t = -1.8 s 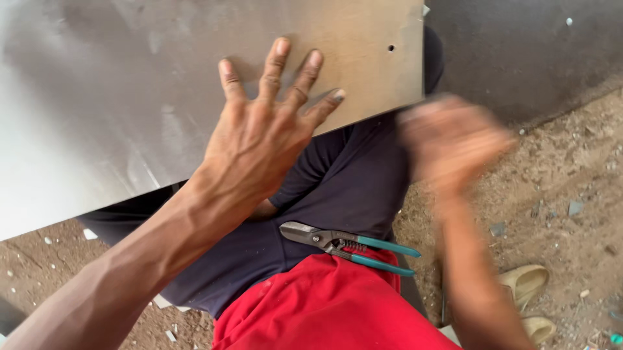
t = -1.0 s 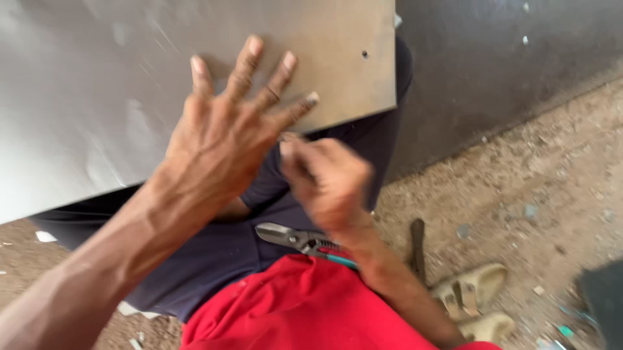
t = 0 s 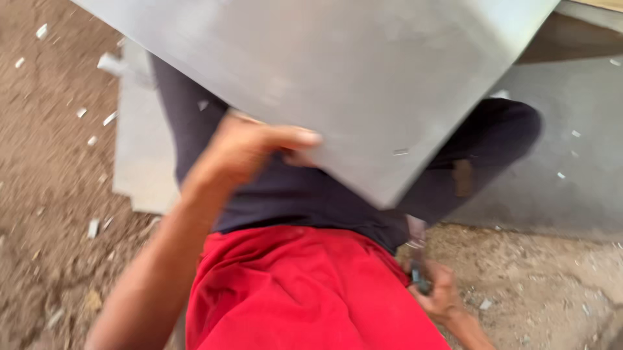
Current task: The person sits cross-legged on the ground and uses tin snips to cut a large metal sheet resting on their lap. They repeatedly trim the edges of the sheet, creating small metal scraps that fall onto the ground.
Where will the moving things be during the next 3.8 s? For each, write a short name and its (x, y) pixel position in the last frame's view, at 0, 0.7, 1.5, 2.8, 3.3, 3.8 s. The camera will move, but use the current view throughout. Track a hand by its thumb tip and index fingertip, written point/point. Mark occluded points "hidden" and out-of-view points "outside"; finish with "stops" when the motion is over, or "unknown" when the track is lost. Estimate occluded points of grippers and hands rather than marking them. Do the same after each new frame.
large metal sheet: (341, 73) (265, 55) (330, 46) (365, 44) (360, 27) outside
teal-handled tin snips: (418, 264) (331, 140) (429, 185) (446, 156) (493, 154) (441, 196)
left hand: (323, 135)/(320, 134) (271, 133)/(272, 131) (398, 130)/(396, 132) (429, 140)/(424, 142) (419, 161)/(420, 156) (464, 129)/(461, 106)
right hand: (417, 269)/(411, 264) (393, 211)/(373, 182) (401, 262)/(380, 224) (400, 210)/(394, 195) (449, 209)/(446, 203) (404, 242)/(399, 240)

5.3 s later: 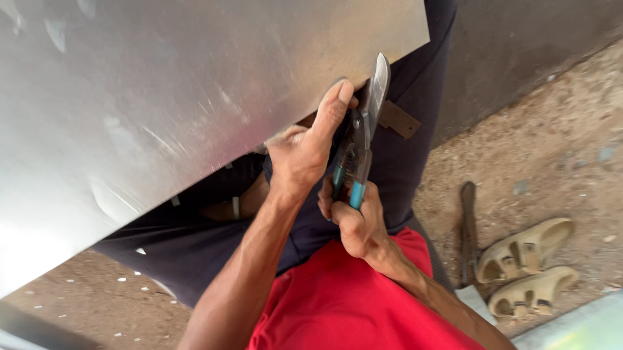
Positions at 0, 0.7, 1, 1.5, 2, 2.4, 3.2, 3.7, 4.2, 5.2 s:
large metal sheet: (175, 97) (75, 197) (76, 202) (78, 195) (115, 163) (99, 137) (110, 131) (110, 136) (123, 139) (110, 135)
teal-handled tin snips: (361, 141) (309, 197) (249, 196) (245, 195) (319, 192) (347, 171) (338, 165) (345, 169) (360, 151) (359, 149)
left hand: (343, 96)/(343, 86) (107, 244)/(101, 227) (124, 252)/(101, 217) (130, 250)/(120, 222) (154, 236)/(147, 216) (221, 158)/(227, 152) (231, 126)/(241, 124) (215, 138)/(233, 129) (215, 136)/(227, 124) (241, 124)/(256, 106)
right hand: (342, 208)/(327, 202) (353, 247)/(323, 215) (281, 237)/(268, 201) (273, 226)/(281, 217) (351, 225)/(355, 221) (361, 239)/(344, 218) (339, 228)/(329, 216) (365, 229)/(355, 203) (384, 199)/(385, 196) (393, 204)/(382, 186)

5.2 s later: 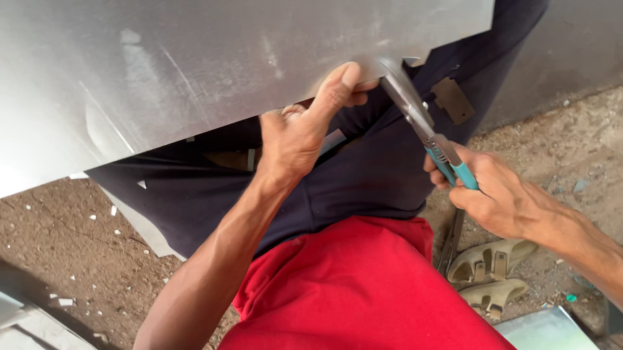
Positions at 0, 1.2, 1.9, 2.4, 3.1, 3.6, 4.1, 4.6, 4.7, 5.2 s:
large metal sheet: (195, 66) (182, 60) (217, 46) (228, 44) (188, 75) (160, 90) (165, 73) (159, 76) (153, 71) (99, 133)
teal-handled tin snips: (428, 134) (368, 138) (438, 161) (478, 167) (423, 92) (378, 134) (405, 101) (463, 102) (435, 86) (375, 132)
left hand: (349, 81)/(354, 66) (362, 77)/(358, 59) (459, 60)/(451, 49) (199, 112)/(220, 117) (264, 89)/(280, 69) (325, 67)/(323, 50) (333, 33)/(330, 29) (384, 80)/(364, 32) (328, 131)/(297, 60) (99, 206)/(103, 191)
right hand: (461, 194)/(443, 176) (360, 201)/(367, 192) (440, 219)/(431, 216) (454, 209)/(441, 201) (451, 147)/(448, 143) (358, 214)/(341, 186) (406, 153)/(415, 138) (428, 171)/(419, 163) (411, 156)/(405, 151) (359, 189)/(347, 186)

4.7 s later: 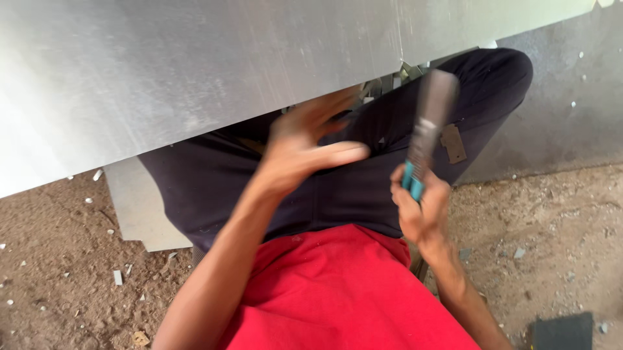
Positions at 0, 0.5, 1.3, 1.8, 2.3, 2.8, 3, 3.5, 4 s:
large metal sheet: (214, 60) (133, 98) (88, 144) (115, 128) (102, 116) (68, 120) (132, 97) (280, 76) (273, 65)
teal-handled tin snips: (423, 141) (367, 166) (278, 147) (287, 169) (341, 117) (378, 226) stops
small brown metal template: (453, 143) (453, 143) (453, 143) (453, 143) (453, 143) (453, 143) (453, 143) (440, 133) (421, 129)
left hand: (352, 143)/(336, 85) (113, 162)/(119, 150) (115, 164)/(134, 150) (206, 130)/(213, 120) (209, 86)/(231, 85) (39, 194)/outside (73, 202)/(65, 196) (342, 152)/(341, 162) (368, 138)/(368, 146)
right hand: (400, 189)/(395, 184) (352, 207)/(341, 204) (281, 188)/(282, 178) (258, 235)/(252, 221) (365, 165)/(368, 154) (346, 182)/(342, 164) (339, 170)/(338, 159) (447, 152)/(459, 140) (441, 127)/(439, 123)

